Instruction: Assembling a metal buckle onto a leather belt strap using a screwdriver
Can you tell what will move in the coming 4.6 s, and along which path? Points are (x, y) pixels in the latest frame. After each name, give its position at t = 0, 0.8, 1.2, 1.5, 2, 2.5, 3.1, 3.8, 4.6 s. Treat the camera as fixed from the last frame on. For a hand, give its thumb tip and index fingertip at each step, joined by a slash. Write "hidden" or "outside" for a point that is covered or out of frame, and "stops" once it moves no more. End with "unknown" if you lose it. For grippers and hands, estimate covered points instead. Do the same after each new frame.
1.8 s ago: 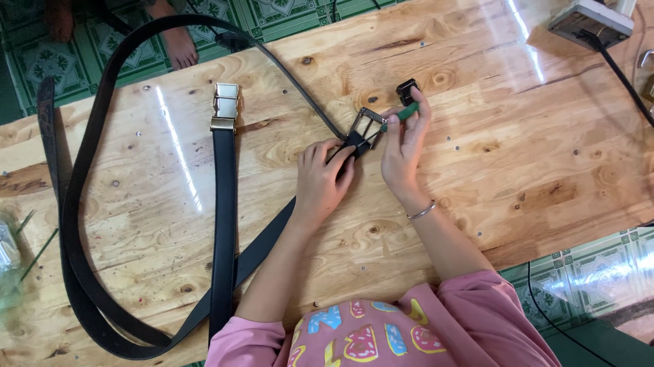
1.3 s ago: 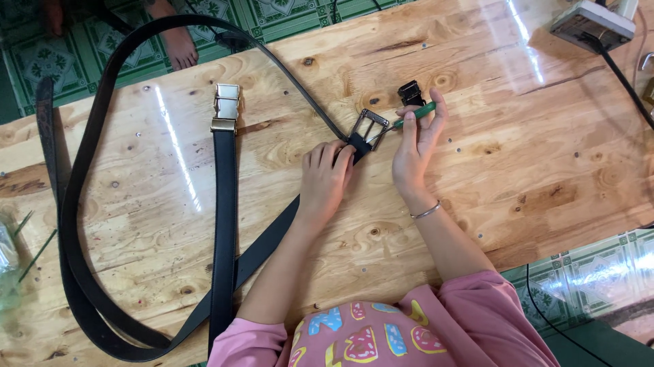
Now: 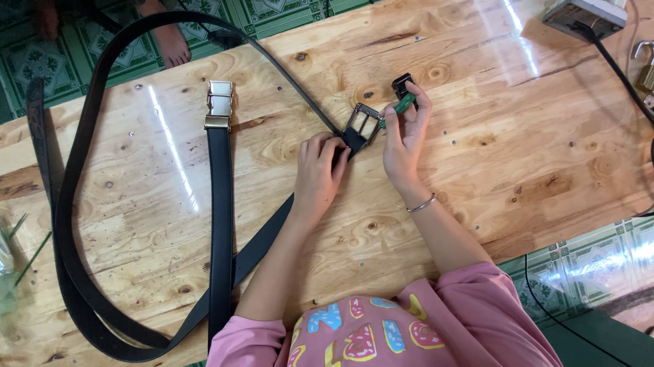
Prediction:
green-handled screwdriver: (399, 108) (403, 108) (402, 108) (399, 112) (390, 119) (406, 119) (397, 117) (373, 137) (395, 117)
left hand: (347, 149)/(343, 146) (348, 150)/(345, 147) (345, 149)/(347, 145) (348, 149)/(345, 144) (349, 149)/(345, 147) (347, 150)/(342, 151) (331, 145)/(333, 137) (330, 145)/(332, 135) (359, 156)/(337, 144)
right hand: (393, 108)/(414, 83) (401, 107)/(422, 87) (399, 106)/(419, 88) (395, 111)/(415, 91) (384, 117)/(397, 98) (404, 117)/(425, 101) (388, 116)/(406, 96) (356, 144)/(358, 121) (386, 114)/(385, 108)

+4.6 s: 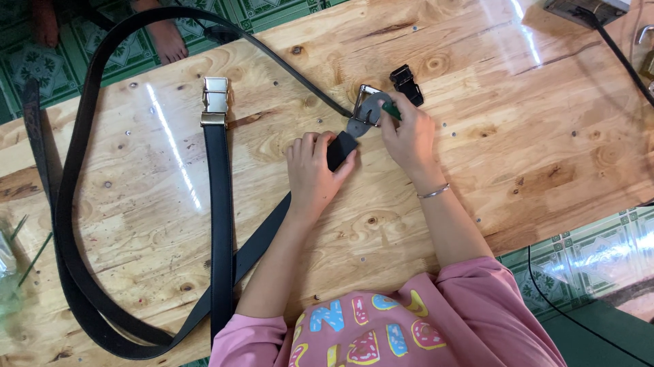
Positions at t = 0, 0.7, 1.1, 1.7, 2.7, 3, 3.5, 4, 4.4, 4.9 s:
green-handled screwdriver: (391, 110) (402, 108) (384, 121) (383, 136) (390, 142) (391, 140) (388, 146) (388, 146) (388, 146) (420, 128)
square metal pin buckle: (368, 106) (373, 108) (361, 115) (355, 116) (360, 116) (361, 115) (356, 117) (358, 117) (357, 116) (356, 121)
left hand: (355, 150)/(333, 139) (352, 148)/(345, 131) (342, 145)/(333, 128) (336, 142)/(336, 138) (334, 147)/(333, 144) (334, 143)/(333, 144) (335, 143)/(335, 144) (337, 142)/(336, 142) (338, 143)/(332, 133) (337, 145)/(340, 138)
right hand: (382, 108)/(381, 101) (388, 98)/(383, 93) (372, 113)/(369, 109) (364, 119)/(365, 111) (372, 121)/(373, 118) (373, 120)/(373, 116) (369, 127)/(367, 122) (371, 128)/(369, 124) (372, 128)/(370, 123) (404, 105)/(392, 104)

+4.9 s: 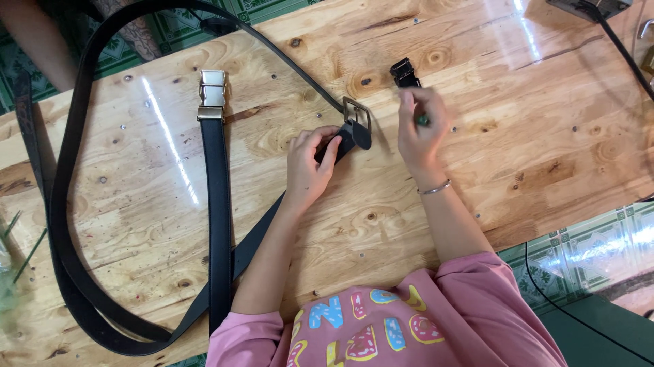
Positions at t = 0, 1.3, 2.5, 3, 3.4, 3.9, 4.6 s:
green-handled screwdriver: (422, 120) (374, 111) (361, 118) (370, 123) (401, 119) (386, 136) (383, 135)
square metal pin buckle: (357, 113) (354, 117) (340, 112) (350, 119) (356, 115) (366, 133) (366, 146)
left hand: (338, 137)/(340, 131) (333, 134)/(334, 126) (321, 134)/(325, 125) (326, 134)/(328, 127) (338, 138)/(340, 130) (351, 152)/(354, 141) (354, 153)/(359, 145)
right hand: (406, 96)/(394, 95) (361, 130)/(364, 106) (347, 131)/(348, 100) (355, 113)/(356, 109) (377, 98)/(377, 93) (357, 114)/(357, 113) (356, 131)/(360, 126)

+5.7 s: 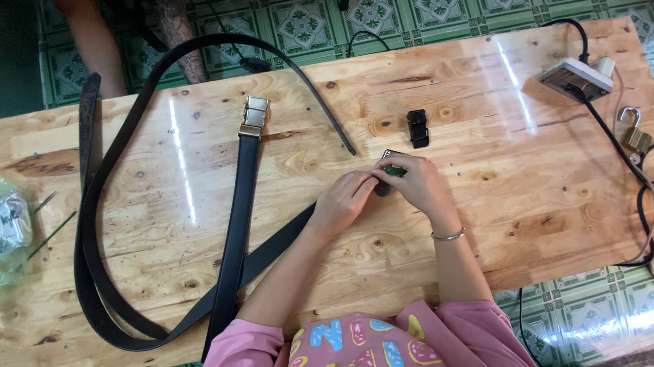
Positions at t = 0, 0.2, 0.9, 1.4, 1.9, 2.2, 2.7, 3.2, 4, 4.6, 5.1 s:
square metal pin buckle: (389, 159) (390, 159) (377, 189) stops
left hand: (372, 184)/(378, 180) (371, 181)/(373, 177) (366, 171)/(365, 166) (363, 167)/(363, 159) (362, 166)/(360, 155) (364, 169)/(364, 158) (359, 167)/(359, 155) (361, 169)/(363, 155) (360, 169)/(363, 158) (360, 173)/(363, 162) (361, 172)/(359, 153)
right hand: (374, 175)/(374, 170) (375, 174)/(373, 170) (373, 174)/(369, 161) (371, 171)/(368, 160) (370, 173)/(367, 161) (379, 161)/(371, 164) (370, 173)/(370, 163) (366, 172)/(365, 162) (366, 175)/(366, 166) (371, 173)/(369, 167) (373, 162)/(373, 154)

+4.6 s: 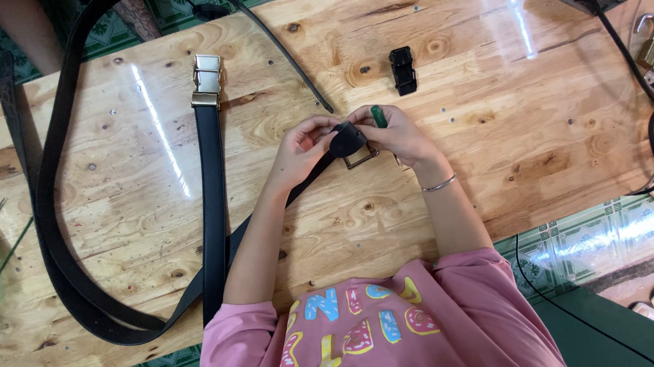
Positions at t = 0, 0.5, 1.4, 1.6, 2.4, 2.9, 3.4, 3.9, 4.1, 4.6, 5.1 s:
green-handled screwdriver: (380, 119) (384, 113) (381, 119) (379, 120) (379, 119) (379, 119) (385, 119) (383, 121) (390, 130) (402, 135) (421, 138)
square metal pin buckle: (360, 154) (359, 153) (357, 153) (356, 153) (358, 153) (355, 153) (355, 153) (353, 153) (353, 150) (367, 153) (377, 141)
left hand: (338, 134)/(340, 120) (338, 132)/(333, 110) (334, 132)/(331, 119) (332, 129)/(326, 111) (335, 133)/(331, 114) (337, 132)/(329, 124) (338, 130)/(335, 117) (337, 130)/(328, 109) stops
right hand: (351, 131)/(349, 124) (352, 118)/(351, 108) (345, 127)/(347, 117) (344, 125)/(346, 116) (343, 127)/(346, 114) (342, 128)/(346, 113) (349, 138)/(347, 107) (348, 130)/(352, 104) (354, 148)/(371, 135) (377, 150)/(378, 141) (389, 136)/(387, 129)

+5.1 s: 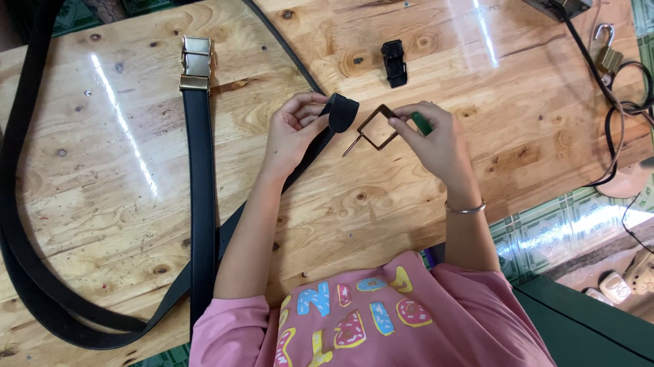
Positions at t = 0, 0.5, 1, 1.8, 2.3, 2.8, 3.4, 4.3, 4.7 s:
green-handled screwdriver: (422, 124) (436, 121) (431, 124) (420, 88) (422, 97) (407, 83) (392, 90) (394, 100) (419, 125)
square metal pin buckle: (379, 127) (394, 128) (394, 135) (386, 90) (387, 102) (371, 91) (361, 97) (356, 101) (365, 122)
black leather belt strap: (230, 226) (230, 226) (235, 229) (295, 173) (293, 175) (293, 173) (239, 232) (233, 230) (232, 232)
left hand: (336, 115)/(326, 96) (335, 115)/(326, 97) (344, 120)/(361, 91) (343, 120)/(357, 87) (341, 119)/(355, 86) (341, 120)/(350, 85) (343, 117)/(345, 82) (339, 118)/(337, 81) (336, 116)/(333, 83)
right hand: (391, 122)/(389, 115) (410, 119)/(406, 115) (408, 122)/(401, 116) (401, 76)/(400, 78) (401, 88)/(399, 90) (381, 79)/(381, 81) (372, 90)/(370, 95) (369, 101)/(365, 85) (386, 116)/(383, 107)

